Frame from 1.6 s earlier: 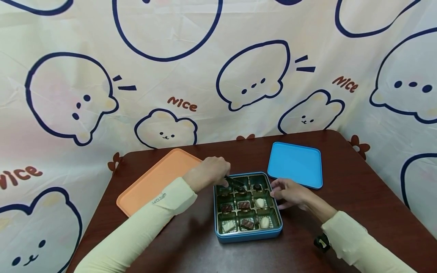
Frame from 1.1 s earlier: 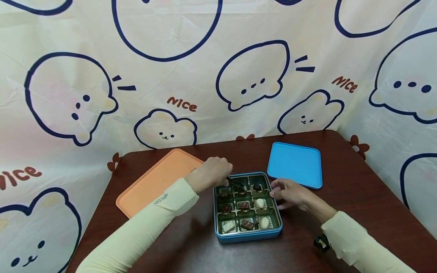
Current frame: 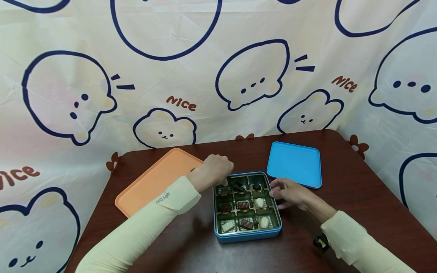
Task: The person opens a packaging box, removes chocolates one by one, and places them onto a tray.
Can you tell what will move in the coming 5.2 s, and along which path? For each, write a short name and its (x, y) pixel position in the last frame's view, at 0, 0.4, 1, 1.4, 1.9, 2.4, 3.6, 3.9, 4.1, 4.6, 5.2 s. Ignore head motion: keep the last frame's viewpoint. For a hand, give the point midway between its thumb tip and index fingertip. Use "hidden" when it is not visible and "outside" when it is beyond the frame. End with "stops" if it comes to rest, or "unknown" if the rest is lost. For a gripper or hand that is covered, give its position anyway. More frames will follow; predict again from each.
small dark tongs: (233, 182) (233, 182) (232, 181) (233, 182) (233, 181) (232, 176) (195, 154) (185, 157) (180, 158) (177, 162) (182, 153)
oval dark chocolate: (241, 188) (241, 188) (241, 188) (241, 188) (241, 188) (242, 186) (205, 160) (194, 162) (189, 163) (185, 166) (185, 166)
left hand: (220, 183) (221, 180) (220, 180) (220, 179) (220, 180) (220, 175) (182, 158) (172, 157) (168, 160) (164, 165) (170, 158)

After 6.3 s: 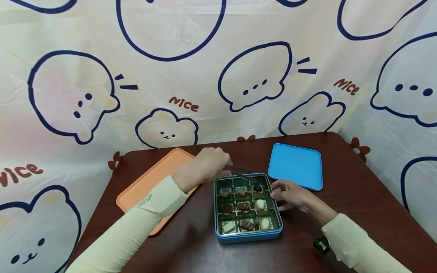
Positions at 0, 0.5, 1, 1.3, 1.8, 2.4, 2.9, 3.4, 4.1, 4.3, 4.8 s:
small dark tongs: (239, 172) (246, 177) (248, 180) (249, 181) (252, 183) (254, 183) stops
left hand: (228, 171) (232, 178) (232, 180) (235, 180) (237, 178) (239, 178) (240, 177) (239, 175) (240, 175) stops

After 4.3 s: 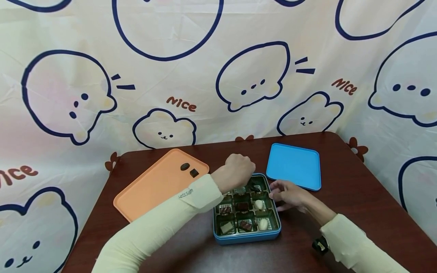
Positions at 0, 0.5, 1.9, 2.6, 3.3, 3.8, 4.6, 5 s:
small dark tongs: (252, 183) (254, 183) (250, 171) (227, 150) (188, 149) (171, 155) (169, 155) (180, 149)
rounded dark chocolate: (257, 188) (257, 189) (257, 178) (237, 155) (197, 154) (178, 158) (174, 160) (174, 160)
left hand: (239, 175) (241, 178) (235, 168) (210, 151) (174, 153) (158, 157) (154, 156) (168, 154)

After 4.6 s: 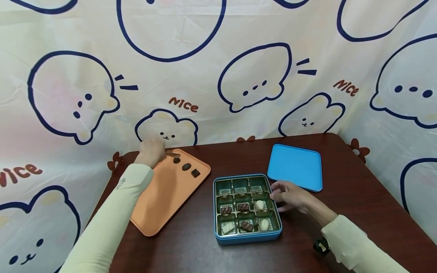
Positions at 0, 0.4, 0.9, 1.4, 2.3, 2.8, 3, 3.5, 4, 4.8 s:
small dark tongs: (171, 155) (182, 149) (205, 166) (214, 187) (215, 200) (218, 201) (218, 201) (218, 201) (218, 197) (216, 190)
rectangular brown chocolate: (227, 209) (227, 209) (227, 209) (227, 209) (227, 209) (227, 209) (227, 209) (227, 209) (229, 207) (229, 200)
left hand: (157, 156) (170, 154) (194, 170) (201, 190) (202, 199) (204, 199) (205, 200) (204, 196) (205, 195) (199, 191)

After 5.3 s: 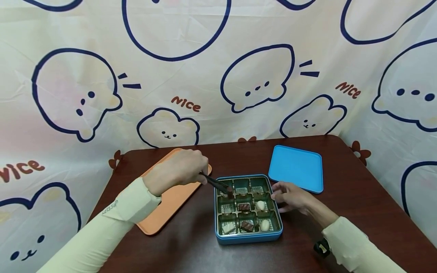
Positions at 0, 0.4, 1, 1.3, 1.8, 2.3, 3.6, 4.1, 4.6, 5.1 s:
small dark tongs: (214, 182) (208, 176) (190, 166) (183, 167) (172, 173) (173, 175) (180, 171) (218, 178) (231, 194) (235, 198)
rectangular brown chocolate: (229, 192) (225, 185) (206, 172) (198, 174) (185, 179) (184, 181) stops
left hand: (200, 185) (194, 178) (176, 168) (167, 169) (157, 174) (159, 174) (166, 173) (204, 182) (219, 192) (223, 197)

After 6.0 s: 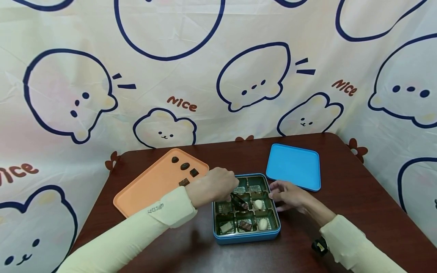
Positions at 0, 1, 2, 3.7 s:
small dark tongs: (236, 200) (236, 199) (228, 177) (173, 166)
rectangular brown chocolate: (242, 206) (242, 205) (238, 184) (180, 172)
left hand: (223, 197) (223, 193) (213, 177) (158, 167)

